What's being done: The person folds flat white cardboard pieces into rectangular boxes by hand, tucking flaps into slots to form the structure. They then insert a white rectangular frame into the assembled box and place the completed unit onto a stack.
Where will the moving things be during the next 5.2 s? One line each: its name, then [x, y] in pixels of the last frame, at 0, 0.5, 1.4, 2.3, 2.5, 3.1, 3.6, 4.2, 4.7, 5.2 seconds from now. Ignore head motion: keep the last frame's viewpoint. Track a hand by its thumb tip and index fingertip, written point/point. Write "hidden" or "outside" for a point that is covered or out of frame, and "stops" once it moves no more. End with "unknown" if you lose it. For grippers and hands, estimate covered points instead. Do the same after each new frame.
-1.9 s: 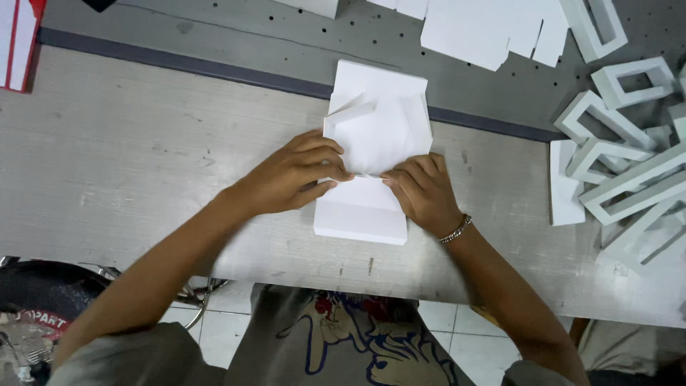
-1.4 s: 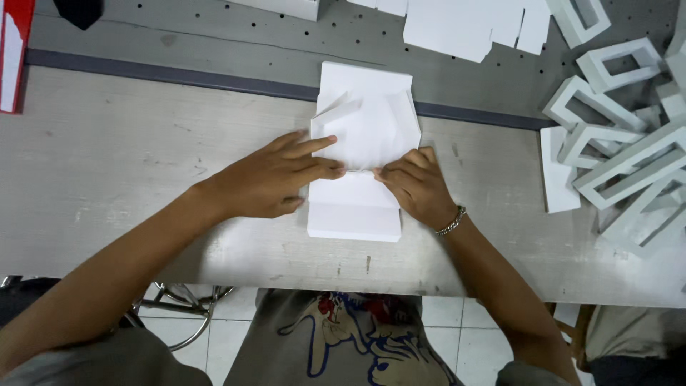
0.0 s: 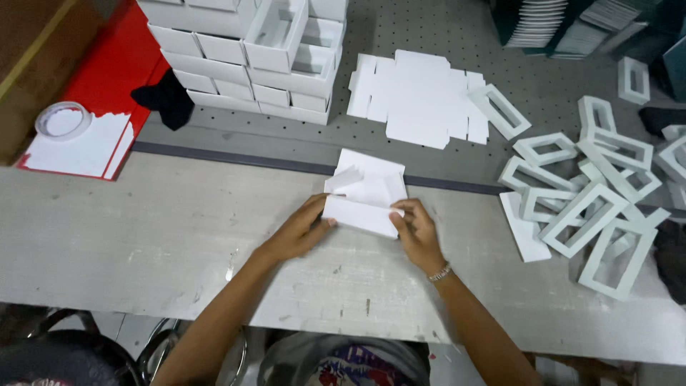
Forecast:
white folded cardboard box: [366, 195] [368, 189] [370, 187] [386, 199] [390, 196] [398, 195] [394, 185] [394, 182] [389, 179] [392, 188]
left hand: [337, 221]/[345, 203] [335, 217]/[347, 203] [349, 229]/[346, 220] [384, 251]/[378, 240] [386, 245]/[375, 232] [391, 247]/[380, 231] [377, 230]/[371, 215] [378, 228]/[373, 214] [354, 219]/[357, 209] [368, 221]/[364, 221]
right hand: [393, 210]/[392, 205] [385, 216]/[386, 216] [367, 230]/[368, 226] [404, 246]/[392, 240] [406, 241]/[399, 237] [414, 238]/[407, 235] [399, 229]/[395, 231] [387, 244]/[394, 232] [412, 219]/[407, 213] [379, 238]/[383, 234]

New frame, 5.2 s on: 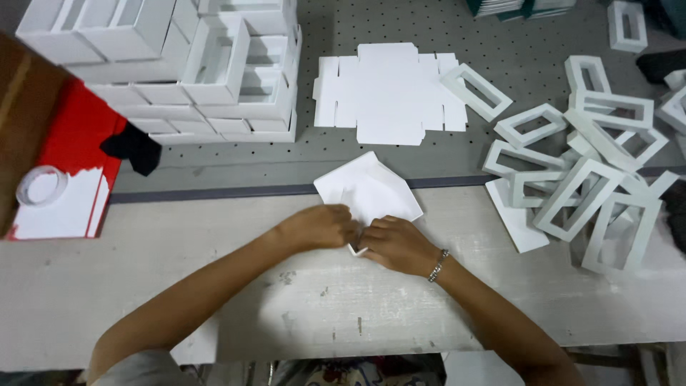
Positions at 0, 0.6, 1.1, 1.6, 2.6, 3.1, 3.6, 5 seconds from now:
white folded cardboard box: [368, 198] [369, 209] [363, 205] [351, 212] [356, 211] [381, 208] [359, 226] [361, 224]
left hand: [349, 236]/[345, 236] [349, 242]/[346, 241] [351, 250]/[356, 248] [348, 285]/[351, 264] [373, 282]/[373, 249] [346, 274]/[372, 242] [337, 255]/[328, 247] [349, 218]/[342, 220]
right hand: [360, 254]/[364, 249] [364, 270]/[369, 263] [368, 270]/[372, 260] [350, 273]/[361, 257] [359, 270]/[368, 246] [365, 258]/[366, 252] [405, 225]/[402, 220] [373, 220]/[373, 221]

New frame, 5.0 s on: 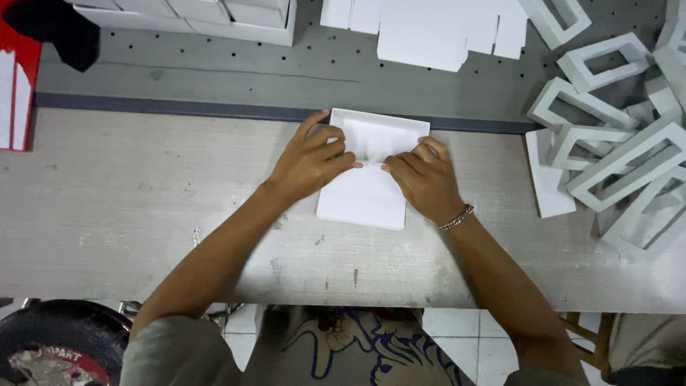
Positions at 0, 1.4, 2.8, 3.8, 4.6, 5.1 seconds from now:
white folded cardboard box: [372, 167] [370, 194] [367, 198] [374, 174] [381, 161] [366, 170]
left hand: [359, 158]/[350, 160] [351, 186]/[352, 188] [305, 207]/[346, 193] [340, 197]/[348, 180] [343, 179]/[345, 179] [371, 232]/[370, 213]
right hand: [387, 163]/[387, 165] [387, 192]/[385, 193] [403, 239]/[385, 191] [403, 187]/[410, 175] [392, 190]/[396, 186] [370, 229]/[377, 224]

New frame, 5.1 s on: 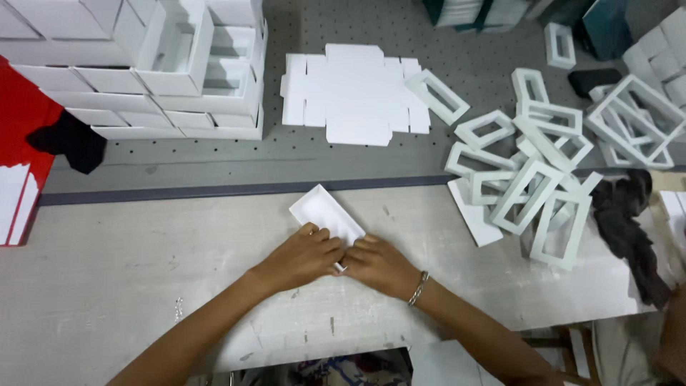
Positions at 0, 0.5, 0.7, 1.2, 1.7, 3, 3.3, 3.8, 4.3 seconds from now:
white folded cardboard box: [328, 223] [321, 224] [319, 228] [321, 231] [322, 232] [353, 231] [351, 232] [348, 233] [346, 227]
left hand: [340, 275]/[337, 259] [337, 274]/[329, 267] [333, 280]/[327, 265] [333, 281]/[324, 266] [329, 285]/[324, 265] [332, 262]/[331, 265] [328, 291]/[326, 270] [345, 303]/[332, 277] [346, 293]/[333, 262]
right hand: [338, 272]/[344, 268] [349, 262]/[345, 259] [349, 267]/[342, 261] [346, 283]/[341, 273] [329, 289]/[335, 277] [342, 275]/[344, 266] [338, 278]/[344, 268] [344, 278]/[347, 267] [340, 267]/[346, 257]

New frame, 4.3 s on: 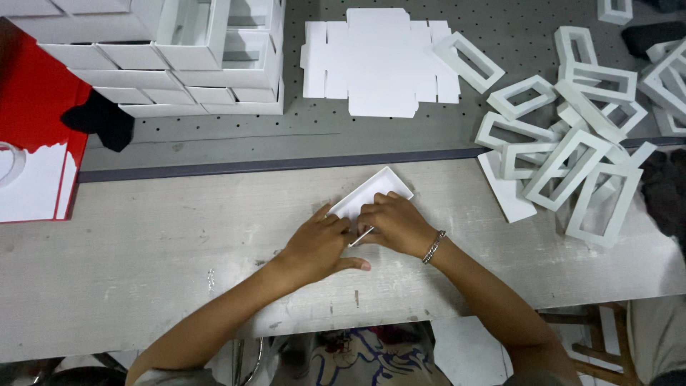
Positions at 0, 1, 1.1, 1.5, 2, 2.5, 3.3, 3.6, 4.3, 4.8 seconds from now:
white folded cardboard box: [368, 204] [369, 200] [369, 202] [372, 202] [370, 207] [362, 208] [371, 220] [372, 220] [376, 216] [374, 214]
flat white rectangular card: [506, 189] [506, 189] [506, 189] [506, 189] [504, 189] [508, 191] [491, 204] [425, 222] [378, 217] [378, 216]
left hand: [367, 270]/[354, 239] [368, 268]/[357, 226] [362, 262]/[356, 232] [354, 246]/[354, 229] [346, 241]/[353, 222] [341, 247]/[335, 197] [343, 250]/[340, 197] [343, 252]/[342, 202] stops
right hand: [361, 244]/[367, 233] [351, 239]/[361, 228] [352, 244]/[360, 230] [348, 236]/[359, 229] [519, 212]/[544, 213] [530, 216]/[539, 219] [519, 230]/[522, 232] [461, 198]/[463, 206] [409, 194]/[414, 200] [405, 196]/[412, 202]

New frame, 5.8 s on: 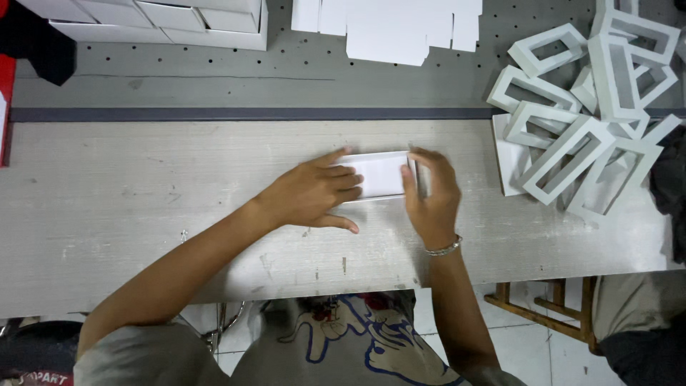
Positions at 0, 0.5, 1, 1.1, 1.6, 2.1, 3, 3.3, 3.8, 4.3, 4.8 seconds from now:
white folded cardboard box: [373, 176] [383, 184] [388, 183] [381, 186] [370, 172] [368, 165] [364, 176] [365, 184] [372, 182] [364, 178] [375, 178]
flat white rectangular card: [378, 176] [392, 183] [387, 184] [386, 185] [372, 176] [368, 167] [364, 179] [382, 175] [377, 179] [364, 177] [377, 177]
white rectangular frame: [567, 159] [567, 159] [567, 159] [567, 159] [567, 159] [576, 161] [502, 142] [390, 174] [373, 179] [364, 176] [374, 177]
left hand: [359, 235]/[359, 194] [394, 245]/[402, 191] [403, 226]/[407, 191] [387, 228]/[392, 197] [347, 209]/[353, 194] [351, 200]/[331, 187] [341, 201]/[340, 158] [345, 208]/[333, 129] [342, 203]/[345, 155] [335, 196]/[339, 152] [338, 199]/[345, 154]
right hand: [403, 166]/[410, 156] [429, 164]/[407, 158] [414, 166]/[408, 157] [410, 168]/[409, 152] [414, 163]/[415, 145] [544, 174]/[591, 174] [478, 170]/[516, 154] [404, 204]/[408, 174] [383, 204]/[382, 164] [377, 192]/[373, 160] [404, 193]/[399, 168]

